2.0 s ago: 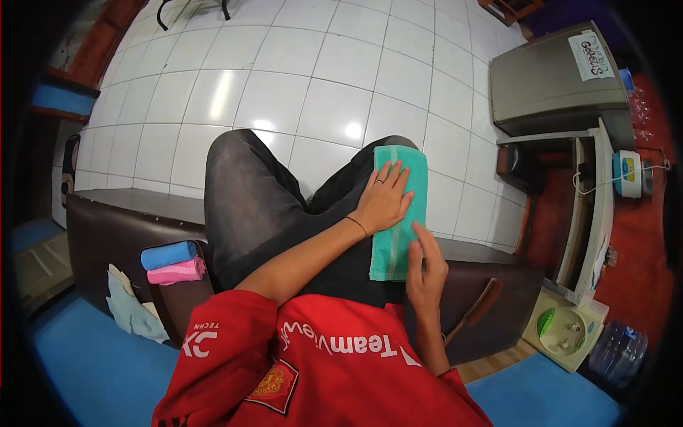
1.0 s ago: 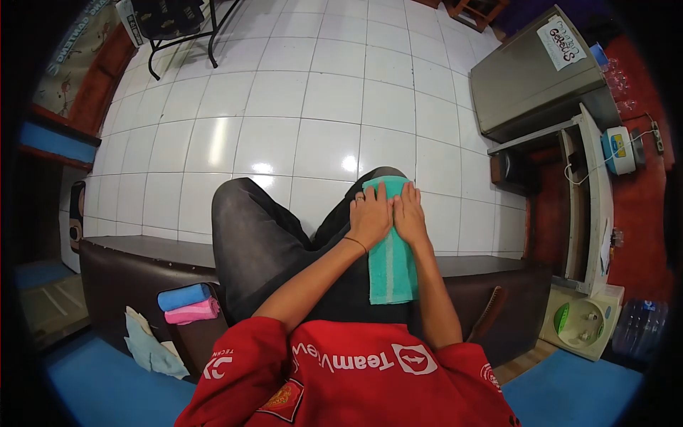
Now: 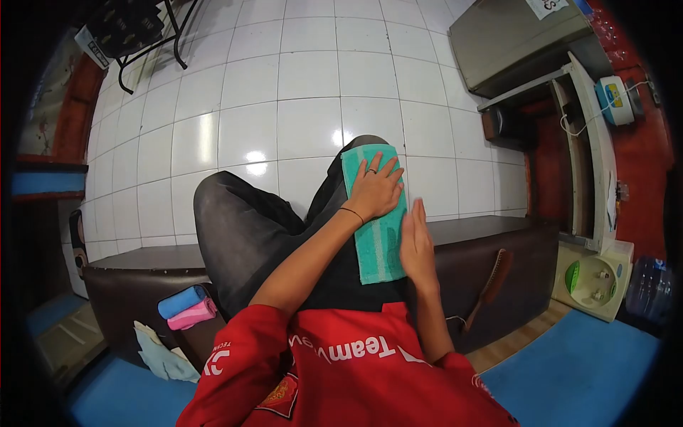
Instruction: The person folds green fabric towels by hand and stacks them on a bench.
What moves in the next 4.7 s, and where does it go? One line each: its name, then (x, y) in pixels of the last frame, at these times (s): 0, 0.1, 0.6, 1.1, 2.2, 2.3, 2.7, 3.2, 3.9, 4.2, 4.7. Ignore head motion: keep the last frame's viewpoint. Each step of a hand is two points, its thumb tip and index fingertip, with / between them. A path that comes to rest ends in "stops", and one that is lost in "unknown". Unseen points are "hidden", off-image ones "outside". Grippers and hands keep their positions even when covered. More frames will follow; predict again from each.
green striped towel: (378, 220) (375, 219) (374, 217) (364, 216) (423, 185) (429, 198) (380, 207) (372, 204) stops
left hand: (400, 188)/(400, 170) (398, 185)/(399, 169) (392, 156)/(392, 144) unknown
right hand: (407, 217)/(417, 202) (393, 207)/(405, 192) (384, 271)/(402, 247) (370, 186)/(384, 168) (462, 266)/(472, 258) (439, 280)/(445, 271) (366, 278)/(366, 268) (349, 277)/(345, 266) (368, 223)/(382, 196) (437, 237)/(447, 225) (481, 276)/(505, 277)

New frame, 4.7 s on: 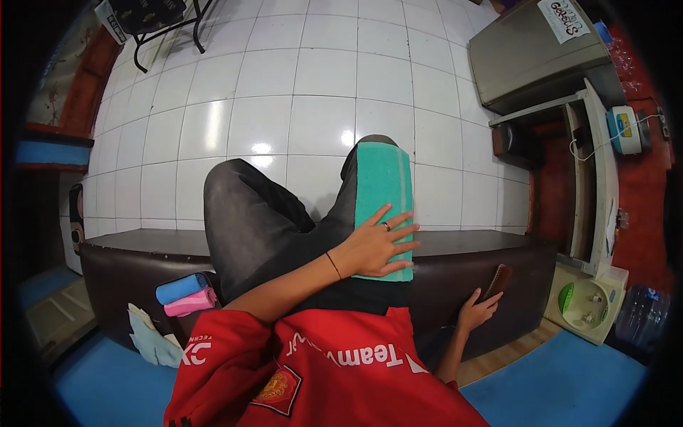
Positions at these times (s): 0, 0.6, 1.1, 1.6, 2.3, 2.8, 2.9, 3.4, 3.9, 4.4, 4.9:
green striped towel: (384, 207) (384, 210) (382, 212) (385, 211) (389, 209) (385, 208) (385, 208) (425, 188) (368, 193) (402, 170) (381, 205)
wooden brush: (493, 292) (393, 269) (396, 156) (382, 205) (496, 286) (487, 308) (480, 313) stops
left hand: (407, 260)/(419, 234) (373, 313)/(388, 300) (371, 311)/(388, 300) (371, 308)/(389, 299) (406, 281)/(414, 265) (407, 280)/(406, 262) (411, 278)/(410, 264) (429, 164)/(431, 149) (344, 222)/(348, 212) (367, 204)/(377, 195) (347, 254)/(355, 245)
right hand: (480, 289)/(503, 292) (424, 266)/(424, 242) (403, 149)/(401, 131) (408, 205)/(402, 190) (493, 286)/(509, 283) (483, 295)/(500, 293) (465, 273)/(473, 265) (445, 221)/(431, 210) (400, 212)/(399, 198) (449, 210)/(450, 192) (403, 267)/(398, 252)

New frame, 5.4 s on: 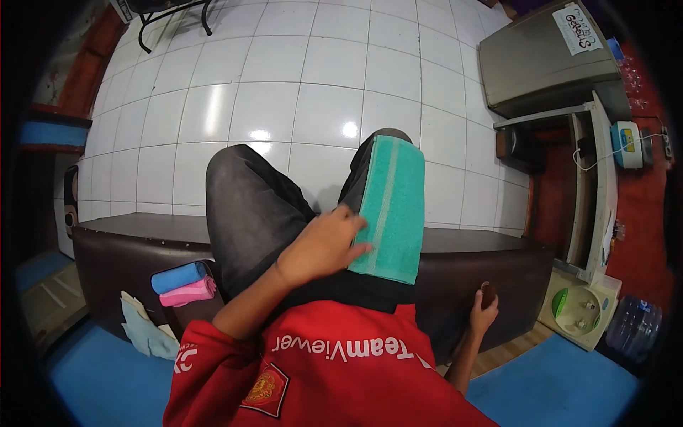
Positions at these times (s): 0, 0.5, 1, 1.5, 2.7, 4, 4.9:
green striped towel: (392, 209) (389, 209) (388, 208) (390, 204) (388, 205) (388, 207) (392, 235)
wooden brush: (486, 302) (478, 310) (471, 271) (409, 242) (461, 160) (477, 316) (477, 316)
left hand: (366, 244)/(362, 226) (386, 137)/(379, 135) (380, 138)/(372, 137) (378, 137)/(376, 136) (355, 254)/(356, 244) (343, 249)/(368, 226) (373, 248)/(374, 240)
right hand: (481, 291)/(495, 289) (466, 313)/(477, 313) (461, 270)/(473, 258) (404, 257)/(392, 234) (456, 169)/(464, 151) (415, 277)/(409, 255) (434, 251)/(427, 253)

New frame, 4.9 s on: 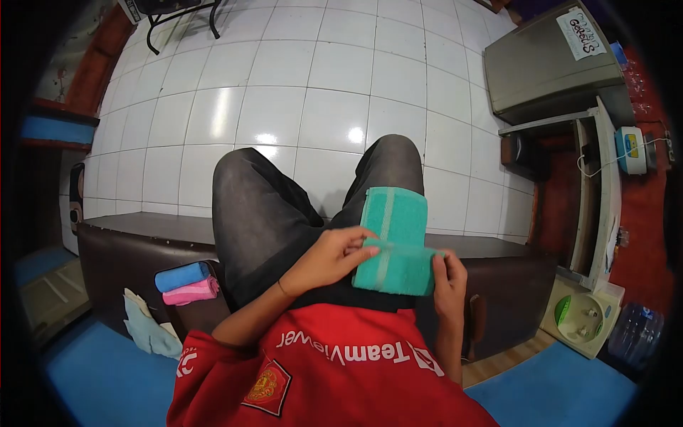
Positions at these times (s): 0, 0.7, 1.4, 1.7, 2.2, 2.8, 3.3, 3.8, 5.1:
green striped towel: (394, 240) (397, 226) (403, 231) (399, 229) stops
left hand: (374, 252)/(376, 244) (391, 185)/(391, 178) (411, 201)/(411, 192) (420, 201)/(414, 195) (420, 201)/(412, 196) (417, 205)/(415, 196) (420, 196)/(416, 193) (423, 200)/(418, 190) (425, 201)/(422, 194)
right hand: (436, 257)/(428, 258) (427, 196)/(422, 195) (429, 228)/(424, 220) (428, 224)/(423, 215) (427, 233)/(419, 232) (422, 238)/(417, 235) (423, 237)/(417, 236) (423, 250)/(415, 243) (428, 268)/(421, 266)

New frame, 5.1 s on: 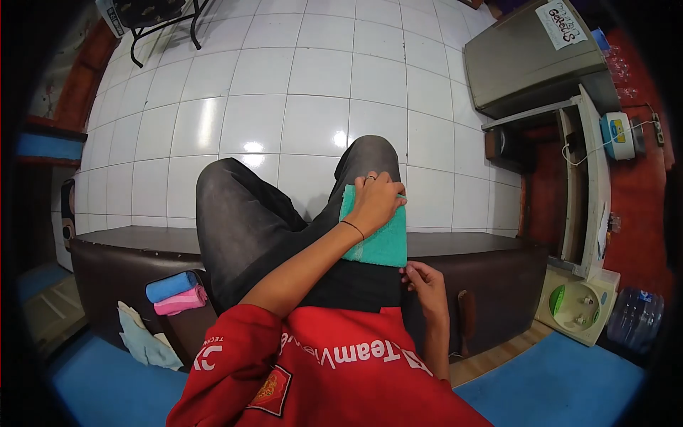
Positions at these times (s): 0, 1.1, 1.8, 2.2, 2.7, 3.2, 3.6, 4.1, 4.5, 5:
green striped towel: (377, 230) (369, 225) (368, 226) (368, 228) (369, 227) (366, 228) (375, 227) (410, 186) (380, 207) (380, 207)
left hand: (403, 200)/(400, 194) (354, 208)/(344, 186) (356, 203)/(344, 186) (356, 249)/(341, 203) (345, 247)/(332, 219) (348, 242)/(339, 204) (363, 195)/(354, 189) (371, 171)/(383, 155) (342, 216)/(354, 202) (353, 202)/(348, 196)
right hand: (410, 266)/(403, 265) (376, 205)/(381, 186) (363, 187)/(364, 174) (355, 191)/(355, 184) (354, 192)/(355, 187) (366, 183)/(366, 175) (405, 201)/(406, 201) (445, 212)/(452, 198) (395, 256)/(390, 243) (389, 250)/(391, 241)

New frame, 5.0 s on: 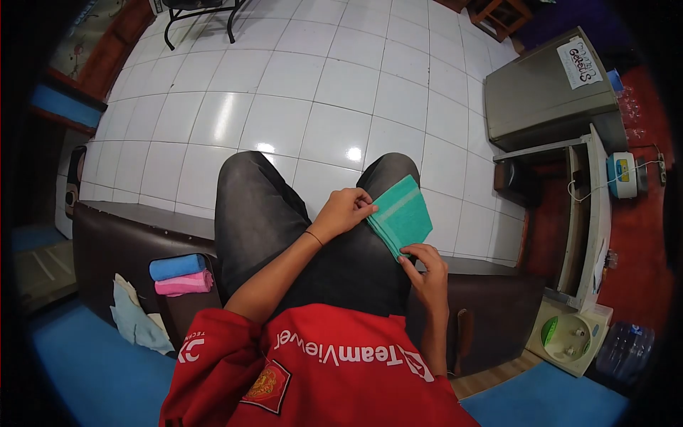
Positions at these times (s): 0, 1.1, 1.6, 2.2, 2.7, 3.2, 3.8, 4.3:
green striped towel: (400, 217) (399, 216) (399, 218) (400, 218) (431, 206) (401, 229) (395, 226) (393, 228)
left hand: (375, 209)/(369, 203) (371, 206)/(368, 206) (369, 208)/(368, 210) (376, 209)/(370, 205) (394, 198)/(398, 184) (403, 236)/(407, 211) (404, 271)/(414, 236) (417, 221)/(423, 221)
right hand: (404, 258)/(406, 250) (404, 251)/(408, 247) (404, 251)/(405, 252) (408, 246)/(413, 240) (455, 231)/(459, 222) (440, 248)/(439, 230) (445, 211)/(440, 201) (362, 307)/(358, 274)

